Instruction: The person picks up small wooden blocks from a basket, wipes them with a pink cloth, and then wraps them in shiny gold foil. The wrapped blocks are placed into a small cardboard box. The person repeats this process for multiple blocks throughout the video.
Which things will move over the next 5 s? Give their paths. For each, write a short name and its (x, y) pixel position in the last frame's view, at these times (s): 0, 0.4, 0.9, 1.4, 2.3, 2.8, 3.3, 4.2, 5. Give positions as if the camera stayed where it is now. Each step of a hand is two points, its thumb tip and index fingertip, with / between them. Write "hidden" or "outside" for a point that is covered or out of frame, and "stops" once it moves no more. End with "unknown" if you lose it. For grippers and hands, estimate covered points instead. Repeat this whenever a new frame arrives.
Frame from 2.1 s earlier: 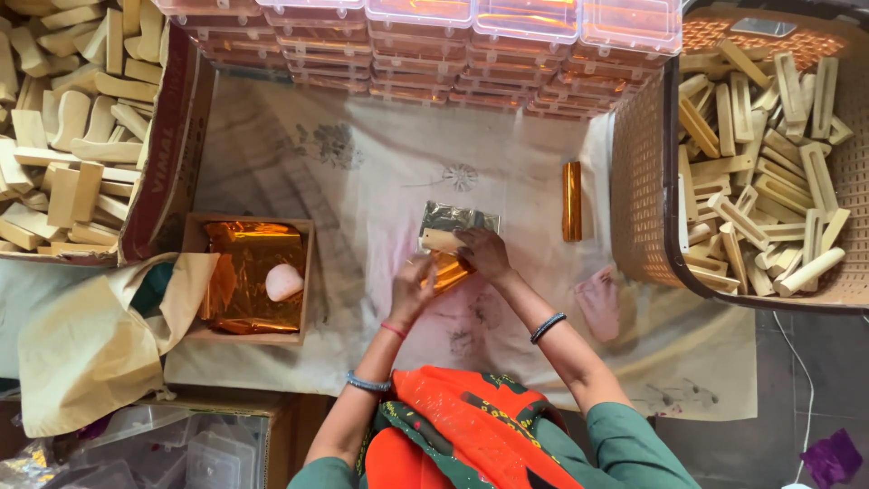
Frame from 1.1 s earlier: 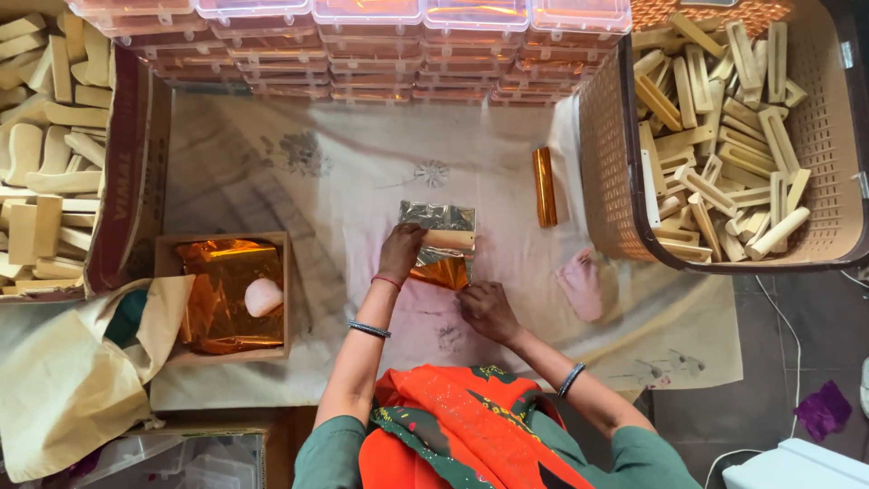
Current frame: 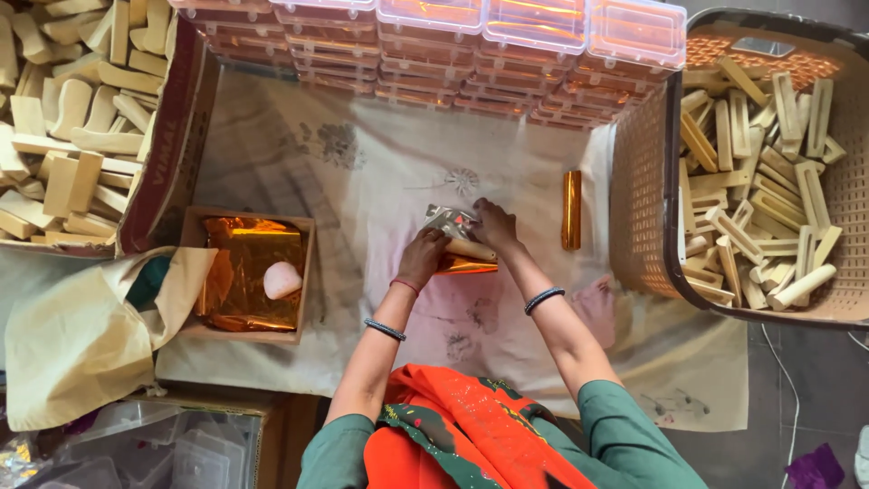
gold foil wrapper: (463, 244) (461, 258) (455, 259) (450, 256) (447, 259) (446, 260) (444, 254) (445, 258) (450, 264)
left hand: (450, 258)/(450, 239) (442, 250)/(451, 236) (436, 248)/(438, 204) (405, 245)/(406, 242) (430, 223)/(418, 232) (426, 223)/(417, 231) (413, 224)/(411, 231) (449, 283)/(442, 281) (434, 238)/(435, 244)
right hand: (468, 225)/(475, 205) (468, 243)/(467, 236) (469, 257)/(460, 251) (466, 256)/(458, 248) (462, 261)/(457, 248) (471, 262)/(459, 247) (463, 260)/(459, 249) (464, 263)/(457, 246) (465, 257)/(463, 244)

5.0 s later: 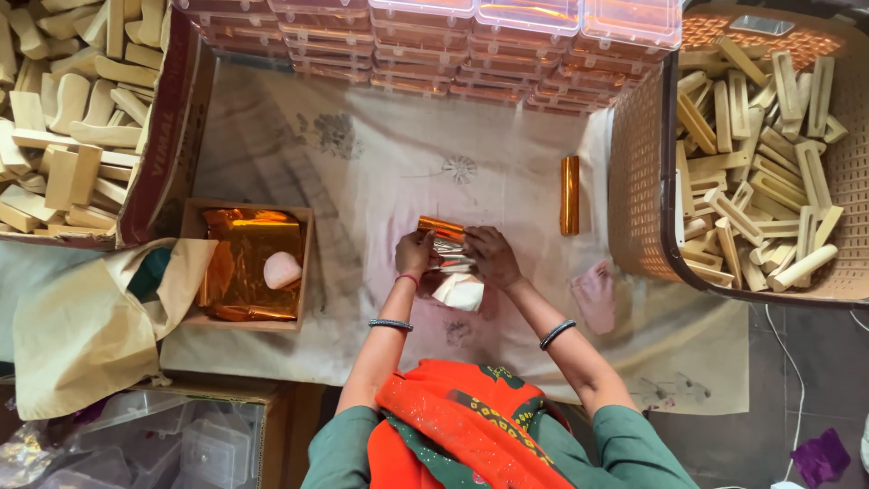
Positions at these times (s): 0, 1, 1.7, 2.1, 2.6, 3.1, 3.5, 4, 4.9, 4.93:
gold foil wrapper: (451, 255) (452, 261) (448, 248) (449, 258) (454, 253) (447, 257) (445, 262) (443, 255) (437, 266) (437, 266)
left hand: (435, 230)/(437, 236) (460, 309)/(458, 299) (458, 266)/(456, 248) (464, 293)/(468, 278) (443, 232)/(448, 242) (462, 270)/(453, 262) (469, 303)/(465, 283) (463, 277)/(455, 250) (466, 322)/(469, 286) (467, 322)/(469, 286)
right hand: (465, 248)/(464, 234) (469, 244)/(471, 230) (470, 247)/(472, 230) (468, 254)/(470, 236) (471, 254)/(471, 236) (468, 255)/(466, 236) (465, 255)/(464, 239) (465, 256)/(465, 240) (462, 267)/(462, 256) (461, 267)/(461, 256)

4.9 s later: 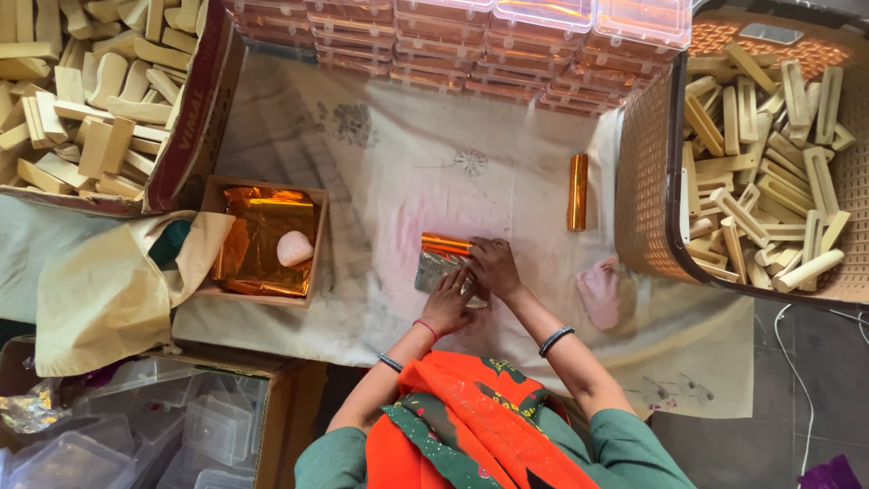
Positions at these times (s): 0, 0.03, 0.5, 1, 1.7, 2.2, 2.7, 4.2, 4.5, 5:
gold foil wrapper: (445, 259) (446, 259) (449, 255) (454, 239) (466, 242) (469, 244) (467, 249) (458, 264) (457, 266) (534, 196)
left hand: (472, 316)/(475, 281) (472, 316)/(476, 281) (472, 318)/(481, 284) (478, 310)/(485, 280) (449, 235)/(456, 228) (452, 246)/(456, 229) (454, 249)/(454, 240) (440, 267)/(444, 251) (440, 271)/(433, 233) (437, 284)/(431, 255)
right hand: (470, 261)/(470, 249) (469, 261)/(469, 250) (470, 258)/(468, 237) (474, 243)/(474, 228) (483, 242)/(476, 230) (477, 250)/(473, 234) (475, 252)/(477, 240) (471, 279)/(469, 259) (475, 284)/(470, 262) (527, 219)/(542, 207)

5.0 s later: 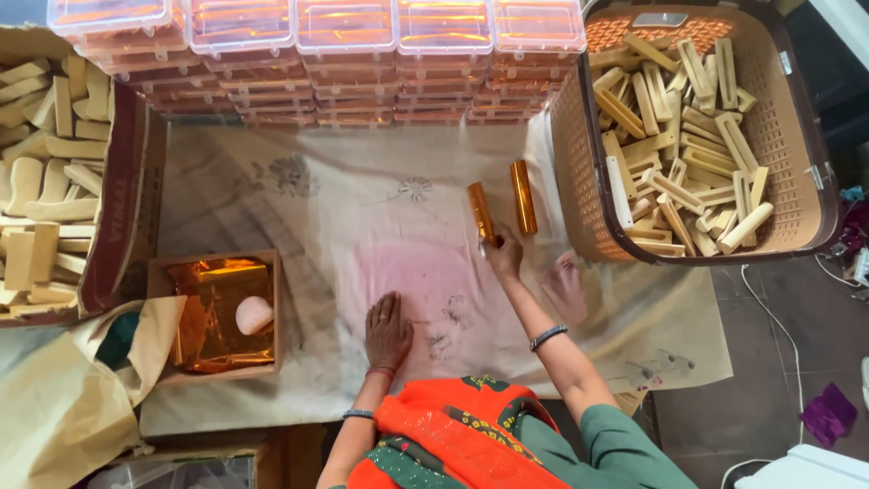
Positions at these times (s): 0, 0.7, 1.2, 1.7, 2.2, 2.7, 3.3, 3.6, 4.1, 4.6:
gold foil wrapper: (481, 216) (498, 198) (496, 190) (503, 193) stops
pink cloth: (565, 288) (565, 288) (565, 288) (565, 288) (565, 288) (565, 288) (543, 271) (554, 281) (582, 278) (570, 260)
left hand: (408, 320)/(396, 293) (414, 325)/(409, 300) (436, 357)/(436, 330) (434, 358)/(435, 331) (445, 387)/(451, 367) (412, 330)/(421, 337) (390, 331)/(395, 333) (306, 344)/(312, 340) (394, 277)/(405, 280) (420, 283)/(423, 299)
right hand: (482, 237)/(493, 222) (497, 221)/(505, 205) (503, 217)/(503, 203) (490, 233)/(504, 204) (480, 354)/(477, 329) (531, 302)/(527, 286) (540, 296)/(544, 270) (539, 297)/(550, 275) (581, 256)/(583, 245) (636, 200)/(651, 172)

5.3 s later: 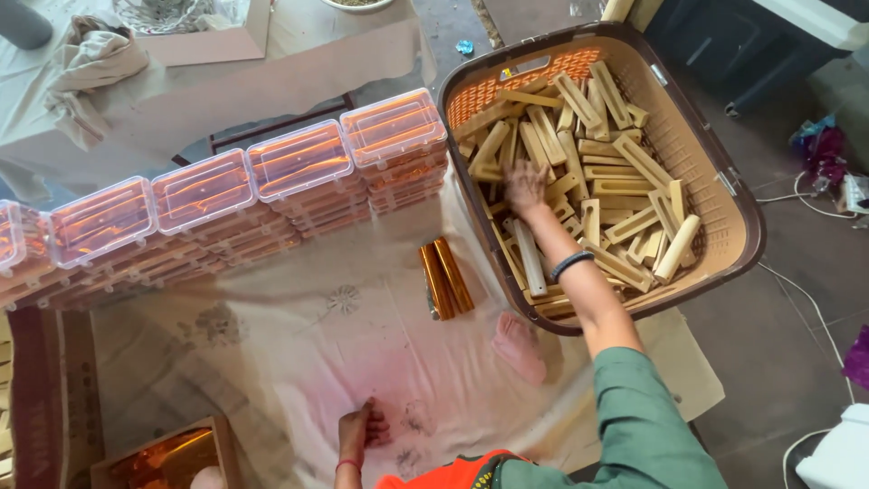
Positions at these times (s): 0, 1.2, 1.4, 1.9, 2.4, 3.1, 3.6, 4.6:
pink cloth: (519, 345) (519, 345) (519, 345) (519, 345) (547, 366) (386, 488) (397, 454) (369, 486)
slotted wooden block: hidden (499, 252) (426, 353) (381, 401) (373, 418) (386, 425) (389, 421) (371, 407)
small wooden block: hidden (494, 328) (407, 454) (398, 459) (375, 471) stops
left hand: (370, 398)/(381, 415) (373, 401)/(391, 415) (375, 380)/(397, 361) (360, 387)/(380, 376) (356, 407)/(376, 408) (373, 409)/(391, 402) (379, 407)/(393, 392) (354, 408)/(375, 398)
right hand: (506, 185)/(506, 161) (529, 265)/(504, 277) (454, 359)/(430, 366) (435, 392)/(435, 380) (527, 359)/(530, 342) (395, 472)/(384, 459) (397, 452)/(393, 423) (390, 460)/(382, 442)

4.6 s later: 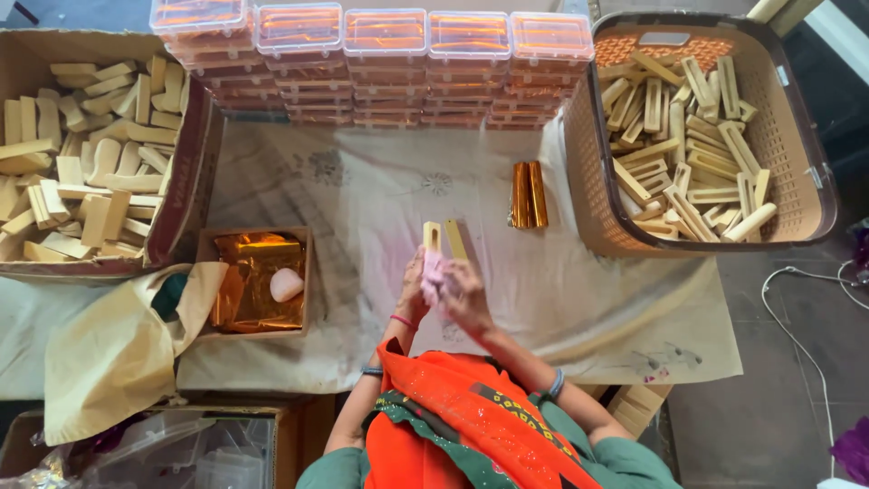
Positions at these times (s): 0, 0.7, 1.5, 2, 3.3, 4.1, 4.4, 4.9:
pink cloth: (433, 276) (449, 259) (429, 275) (432, 251) (436, 270) (457, 218) (429, 271) (447, 267)
slotted wooden block: (432, 250) (438, 259) (435, 241) (432, 279) (428, 240) (451, 276) (424, 239) (428, 258)
left hand: (419, 244)/(436, 245) (432, 248)/(444, 244) (410, 241)/(439, 241) (412, 242)/(448, 242) (416, 248)/(435, 246) (449, 249)/(460, 259) (407, 241)/(433, 236) (419, 248)/(432, 249)
right hand: (444, 281)/(443, 263) (448, 255)/(456, 249) (437, 288)/(432, 273) (434, 267)/(434, 247) (439, 282)/(439, 267) (463, 210)/(459, 213) (431, 286)/(434, 259) (447, 275)/(447, 258)

